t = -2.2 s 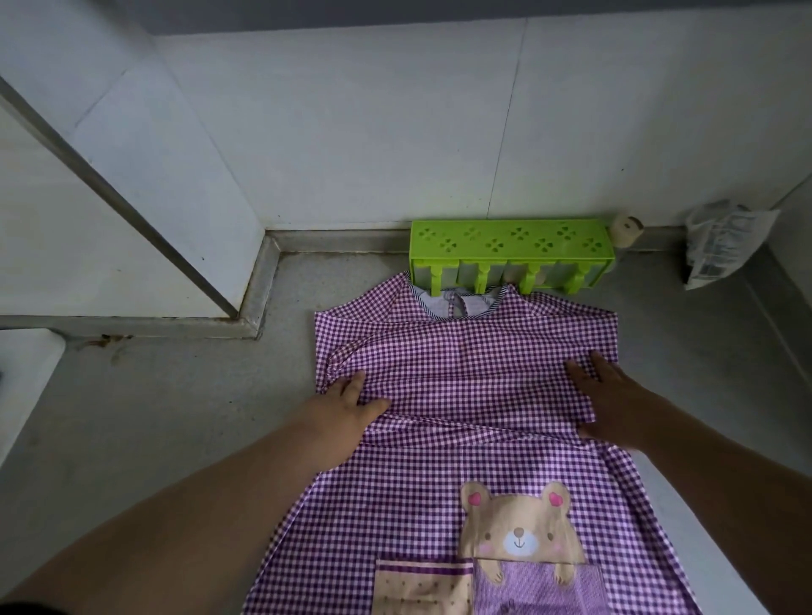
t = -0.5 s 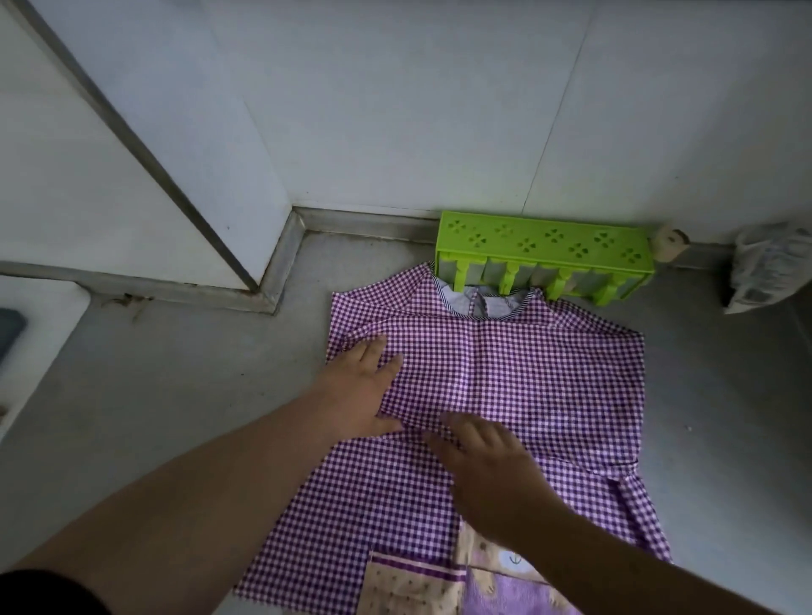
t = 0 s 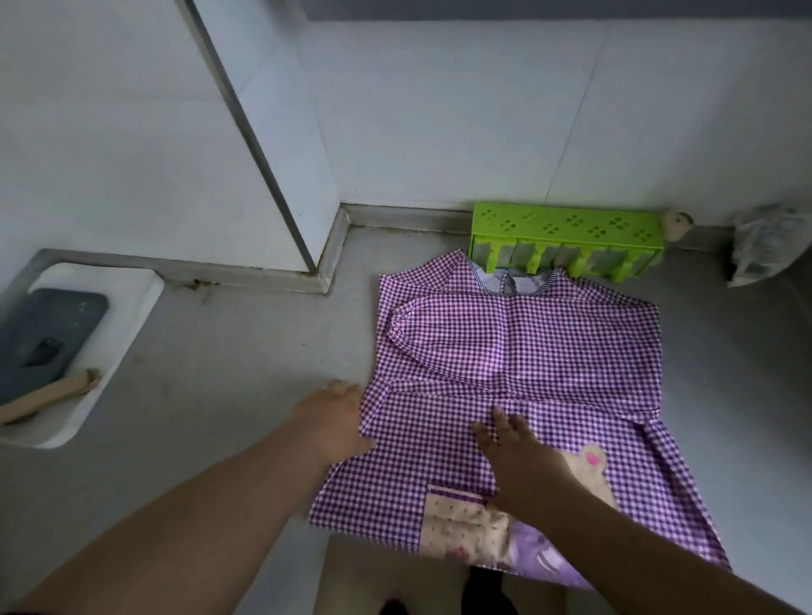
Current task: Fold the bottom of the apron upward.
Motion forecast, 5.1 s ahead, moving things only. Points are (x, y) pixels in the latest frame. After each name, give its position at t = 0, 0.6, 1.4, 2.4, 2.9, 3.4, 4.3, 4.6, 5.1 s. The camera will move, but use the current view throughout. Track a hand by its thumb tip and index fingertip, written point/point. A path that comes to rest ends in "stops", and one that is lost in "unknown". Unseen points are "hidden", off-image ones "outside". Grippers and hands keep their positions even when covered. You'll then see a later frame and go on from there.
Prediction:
purple checkered apron: (514, 412) (498, 432) (492, 454) (512, 506) (510, 537) (508, 542) (502, 518) (498, 515) (499, 537)
left hand: (377, 442)/(360, 391) (320, 519)/(303, 513) (328, 489)/(323, 469) (336, 478)/(344, 466) (349, 613)/(356, 565) (370, 526)/(380, 520) (374, 513)/(416, 489) (379, 527)/(384, 507) (385, 520)/(398, 543)
right hand: (483, 495)/(474, 415) (478, 494)/(469, 410) outside (735, 563)/(682, 586) outside outside/(687, 614) (673, 601)/(662, 536) (673, 597)/(683, 575) (664, 602)/(634, 595)

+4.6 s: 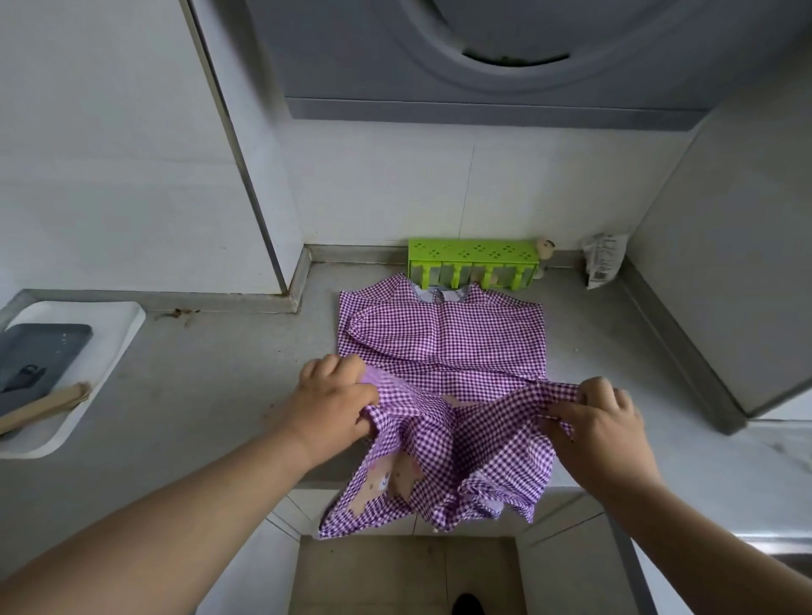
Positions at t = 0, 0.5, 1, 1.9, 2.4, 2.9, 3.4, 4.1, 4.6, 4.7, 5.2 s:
purple checkered apron: (441, 403) (443, 414) (443, 411) (448, 369) (449, 353) (445, 374) (443, 370) (451, 400) (452, 389) (452, 384) (449, 372)
left hand: (363, 426)/(366, 411) (367, 418)/(378, 428) (376, 412)/(383, 429) (337, 334)/(350, 348) (337, 288)/(333, 293) (353, 362)/(330, 332) (352, 381)/(317, 383) (341, 403)/(322, 371) (402, 408)/(390, 353) (408, 404)/(390, 350) (403, 410)/(388, 353)
right hand: (547, 432)/(551, 418) (541, 431)/(526, 434) (532, 466)/(520, 460) (563, 315)/(564, 324) (539, 284)/(540, 292) (537, 348)/(542, 331) (528, 364)/(551, 358) (555, 420)/(576, 404) (439, 395)/(420, 379) (426, 398)/(409, 377) (434, 324)/(431, 298)

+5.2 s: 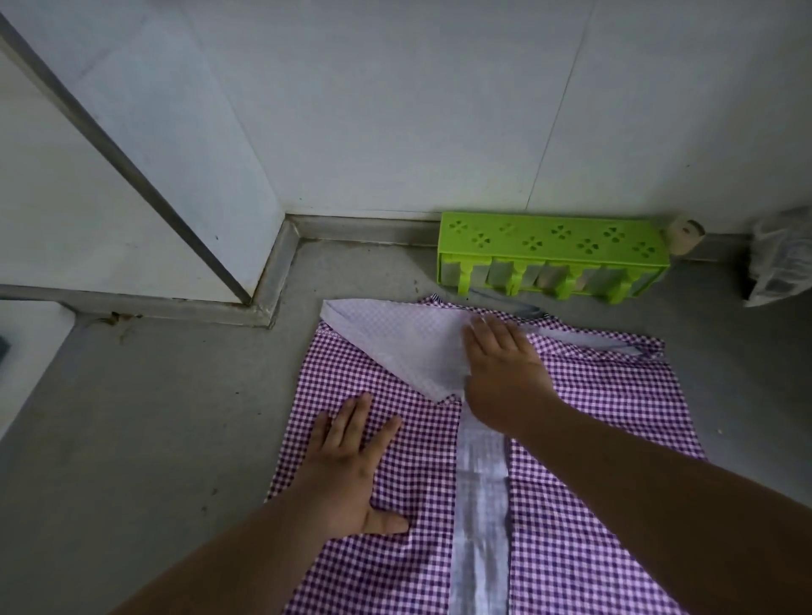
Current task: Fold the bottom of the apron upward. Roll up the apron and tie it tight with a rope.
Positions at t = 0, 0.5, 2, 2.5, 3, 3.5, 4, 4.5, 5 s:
purple checkered apron: (488, 463) (489, 462) (496, 529) (513, 577) (514, 485) (501, 474) (497, 473) (502, 464) (512, 457)
left hand: (407, 523)/(394, 412) (407, 521)/(393, 410) outside/(385, 573) (311, 565)/(307, 537) (396, 388)/(391, 365) (464, 483)/(454, 392) (473, 468)/(459, 389) (492, 441)/(471, 360) (428, 406)/(401, 355)
right hand: (469, 371)/(468, 321) (432, 406)/(424, 359) outside outside/(675, 611) (614, 415)/(620, 384) (514, 442)/(493, 414) (515, 320)/(513, 335) (519, 417)/(510, 383) (487, 467)/(471, 413)

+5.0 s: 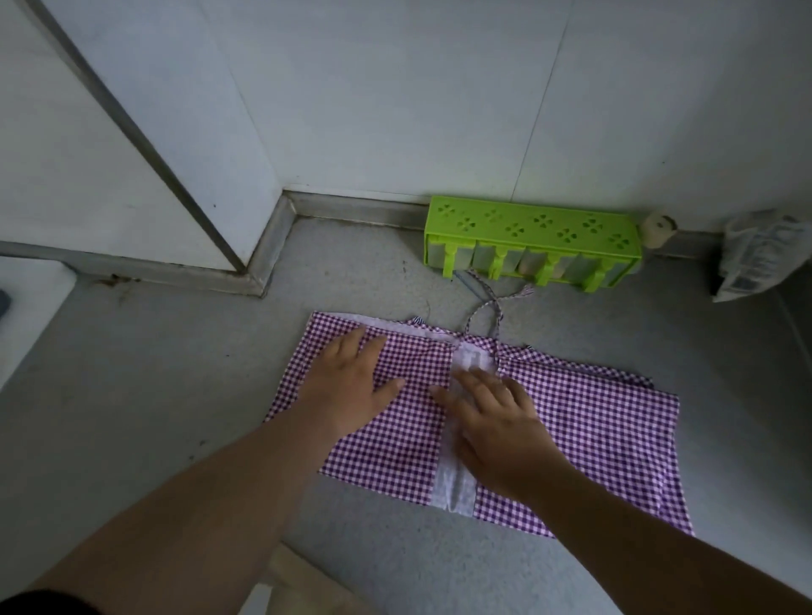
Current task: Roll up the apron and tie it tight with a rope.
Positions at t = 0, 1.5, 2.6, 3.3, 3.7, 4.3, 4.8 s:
purple checkered apron: (476, 425) (472, 435) (401, 416) (463, 447) (472, 440) (466, 434) (465, 435)
left hand: (402, 375)/(381, 328) (305, 414)/(306, 419) (273, 319)/(290, 335) (437, 452)/(441, 424) (432, 470)/(443, 376) (433, 471)/(423, 364) (358, 473)/(398, 433)
right hand: (452, 432)/(441, 383) (332, 551)/(331, 535) (482, 451)/(499, 413) (573, 436)/(583, 421) (500, 449)/(524, 403) (502, 399)/(519, 362) (430, 546)/(448, 466)

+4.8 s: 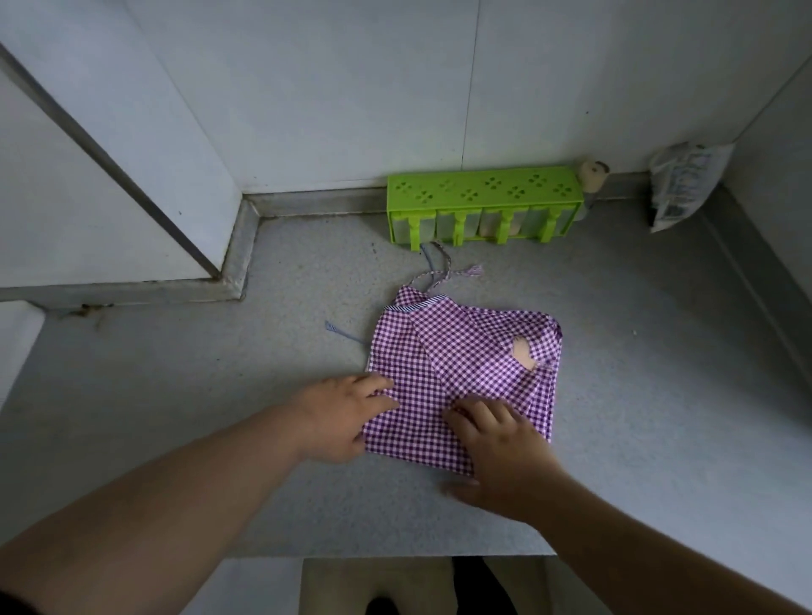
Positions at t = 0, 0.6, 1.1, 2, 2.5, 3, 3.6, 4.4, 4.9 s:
purple checkered apron: (459, 383) (476, 393) (484, 366) (478, 367) (477, 367) (476, 368) (482, 369) (472, 365) (468, 351)
left hand: (368, 437)/(398, 396) (412, 398)/(410, 400) (412, 340)/(398, 338) (293, 350)/(274, 329) (396, 414)/(379, 352) (290, 358)/(283, 355) (431, 365)/(431, 326) (425, 365)/(418, 352) (414, 343)/(411, 341)
right hand: (445, 481)/(449, 413) (494, 408)/(500, 369) (455, 364)/(458, 330) (464, 349)/(464, 325) (463, 349)/(463, 327) (463, 348)/(464, 327) (456, 342)/(445, 332) (433, 309)/(426, 305) (464, 303)/(448, 297)

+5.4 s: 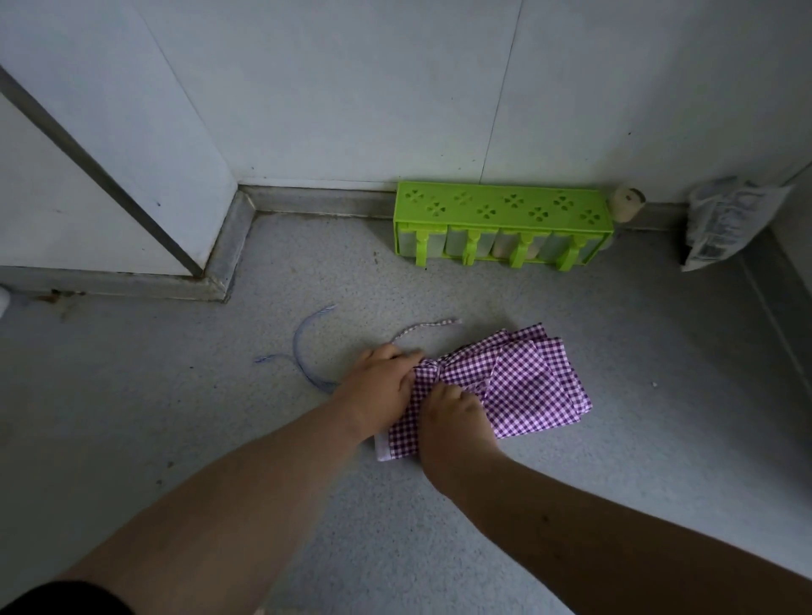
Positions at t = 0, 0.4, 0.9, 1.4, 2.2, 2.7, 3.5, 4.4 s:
purple checkered apron: (482, 391) (466, 389) (456, 461) (450, 472) (442, 479) (442, 480) (450, 480) (434, 480)
left hand: (410, 369)/(420, 347) (353, 365)/(365, 393) (369, 348)/(399, 350) (410, 399)/(409, 400) (495, 429)/(467, 406) (494, 412)/(476, 414) (508, 421)/(505, 411) (497, 420)/(481, 424)
right hand: (435, 422)/(442, 389) (431, 368)/(444, 378) (475, 375)/(464, 369) (483, 381)/(481, 402) (496, 416)/(491, 418) (524, 428)/(521, 436) (503, 409)/(512, 420) (509, 409)/(507, 414)

